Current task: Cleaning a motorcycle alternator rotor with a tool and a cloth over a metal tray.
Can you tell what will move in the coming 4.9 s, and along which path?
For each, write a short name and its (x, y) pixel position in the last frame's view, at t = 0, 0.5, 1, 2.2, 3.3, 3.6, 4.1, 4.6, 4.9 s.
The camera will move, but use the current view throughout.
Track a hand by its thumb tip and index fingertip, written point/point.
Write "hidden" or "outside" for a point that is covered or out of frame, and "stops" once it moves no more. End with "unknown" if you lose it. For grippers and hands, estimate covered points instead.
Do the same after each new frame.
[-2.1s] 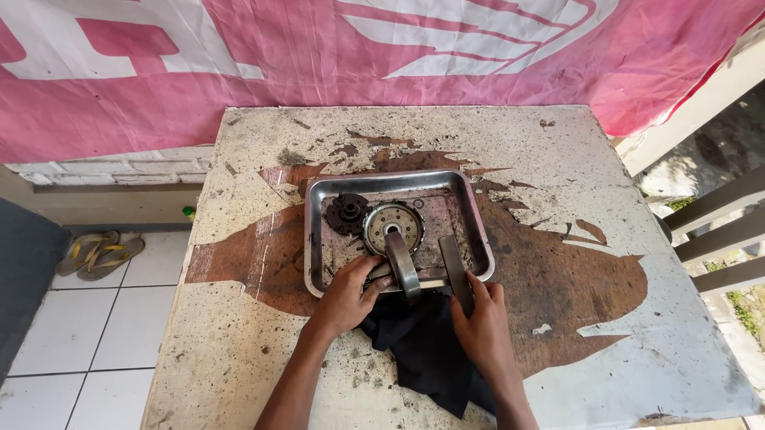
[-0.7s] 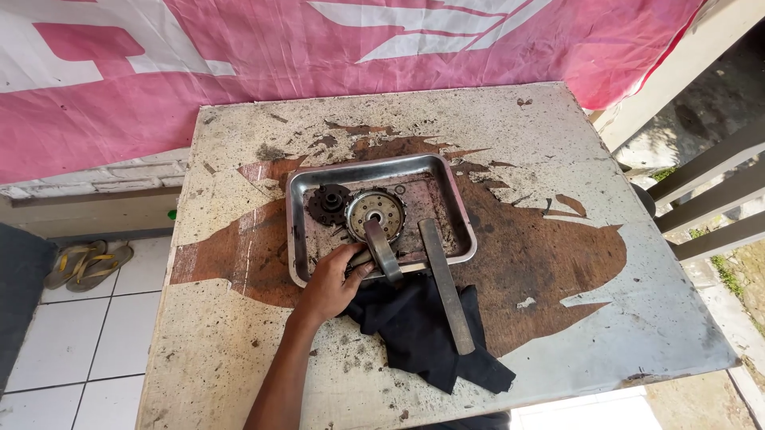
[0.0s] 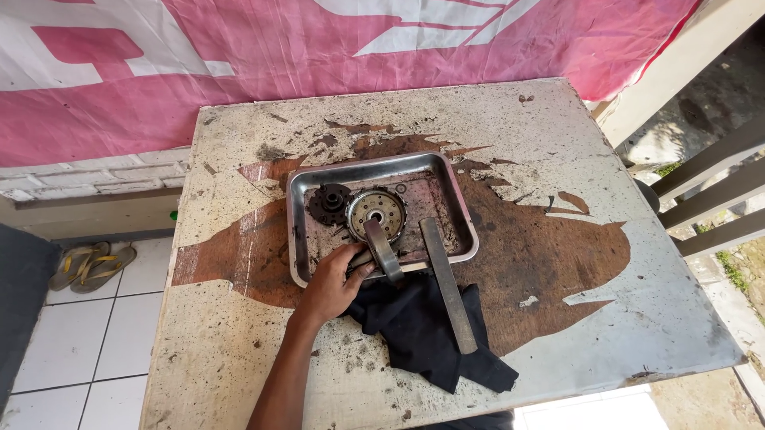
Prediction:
flat metal file: (447, 284) (447, 284) (447, 284) (417, 280) (409, 279) (427, 319) (422, 304) (386, 249) (417, 295)

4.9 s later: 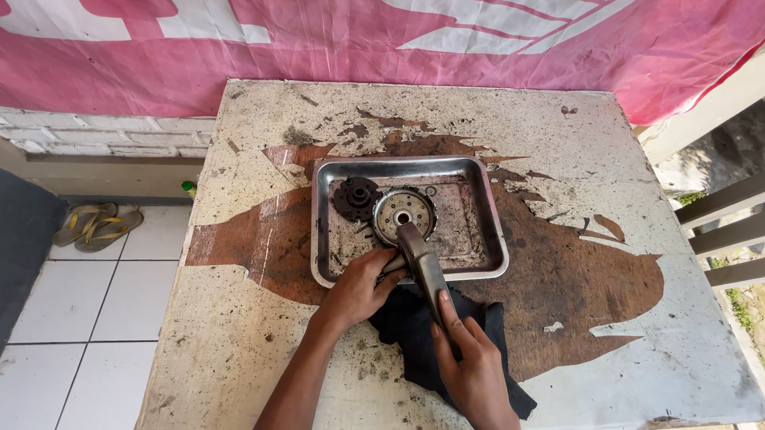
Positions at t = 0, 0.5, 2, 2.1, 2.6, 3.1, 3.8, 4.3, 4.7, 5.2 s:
flat metal file: (445, 308) (438, 264) (462, 325) (460, 321) (463, 327) (463, 328) (463, 322) (431, 264) (455, 313) (450, 299)
right hand: (437, 334)/(442, 295) (431, 285)/(434, 247) (456, 340)/(450, 311) (456, 333)/(448, 308) (460, 337)/(450, 315) (455, 338)/(448, 315) (452, 342)/(458, 306) (425, 286)/(427, 247) (447, 337)/(452, 297) (444, 323)/(447, 285)

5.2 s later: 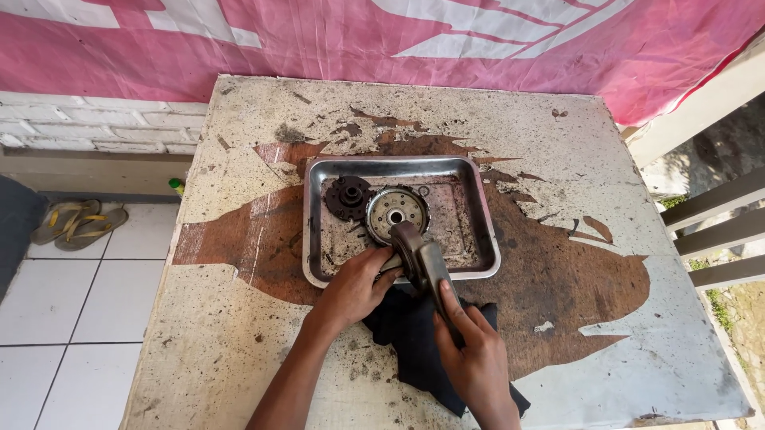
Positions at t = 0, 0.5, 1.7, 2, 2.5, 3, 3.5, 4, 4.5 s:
flat metal file: (446, 299) (428, 261) (451, 315) (444, 288) (436, 316) (445, 289) (451, 315) (447, 297) (438, 267)
right hand: (439, 322)/(443, 285) (422, 283)/(426, 241) (444, 342)/(447, 305) (433, 313)/(437, 274) (425, 339)/(427, 300) (437, 307)/(441, 268) (442, 322)/(448, 303) (437, 304)/(446, 284) (427, 272)/(438, 256)

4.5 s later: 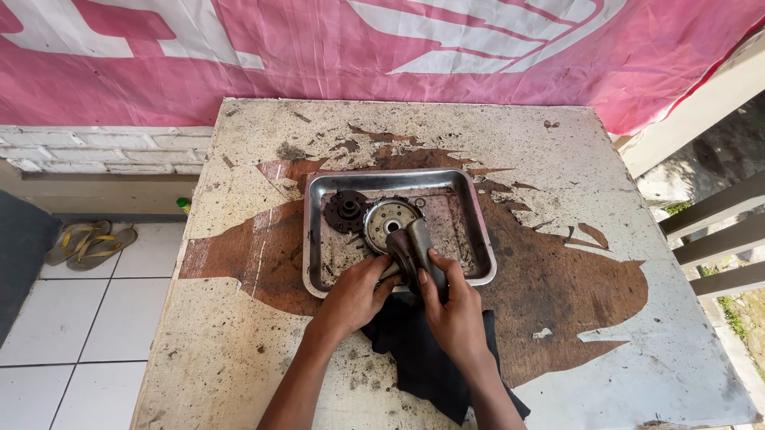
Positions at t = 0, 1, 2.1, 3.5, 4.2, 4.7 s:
flat metal file: (433, 272) (454, 314) (433, 267) (431, 269) (424, 280) (451, 311)
right hand: (422, 278)/(433, 262) (444, 326)/(450, 305) (421, 276)/(428, 249) (420, 275)/(424, 247) (411, 287)/(414, 261) (442, 321)/(447, 297)

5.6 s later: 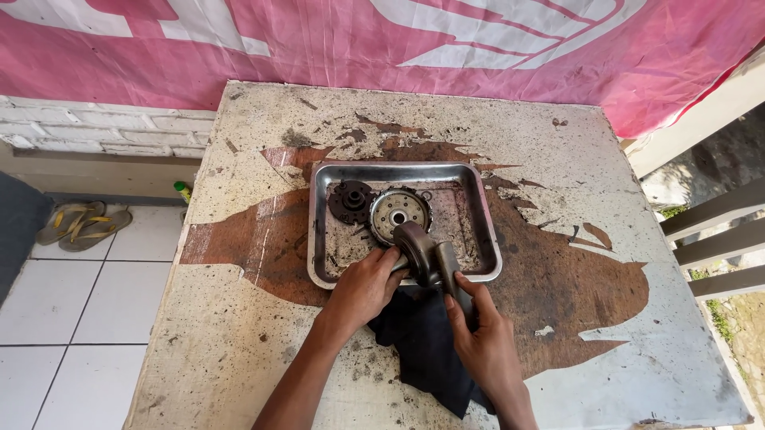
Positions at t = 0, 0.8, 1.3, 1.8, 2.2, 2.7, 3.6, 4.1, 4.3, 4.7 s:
flat metal file: (458, 296) (458, 289) (445, 248) (461, 298) (457, 285) (473, 327) (454, 284) (447, 282) (451, 304) (439, 265)
left hand: (400, 275)/(399, 255) (397, 276)/(396, 255) (397, 276)/(398, 254) (394, 275)/(398, 251) (395, 274)/(398, 253) (398, 272)/(398, 265) (404, 263)/(399, 257) (398, 253)/(397, 253) stops
right hand: (449, 303)/(452, 280) (451, 301)/(454, 274) (435, 254)/(438, 230) (454, 310)/(455, 283) (448, 293)/(451, 268) (462, 335)/(465, 308) (442, 290)/(447, 266) (435, 288)/(441, 262) (439, 312)/(448, 288) (430, 274)/(436, 251)

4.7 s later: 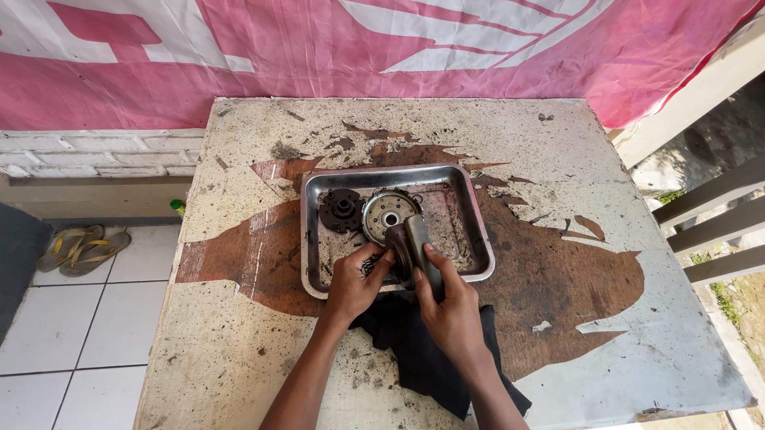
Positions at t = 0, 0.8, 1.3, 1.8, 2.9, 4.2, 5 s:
flat metal file: (429, 268) (427, 261) (433, 265) (438, 288) (426, 222) (431, 324) (444, 279)
right hand: (420, 277)/(426, 254) (415, 268)/(419, 240) (422, 273)/(429, 253) (430, 295)/(437, 270) (413, 233)/(425, 206) (419, 334)/(427, 301) (429, 291)/(447, 255)

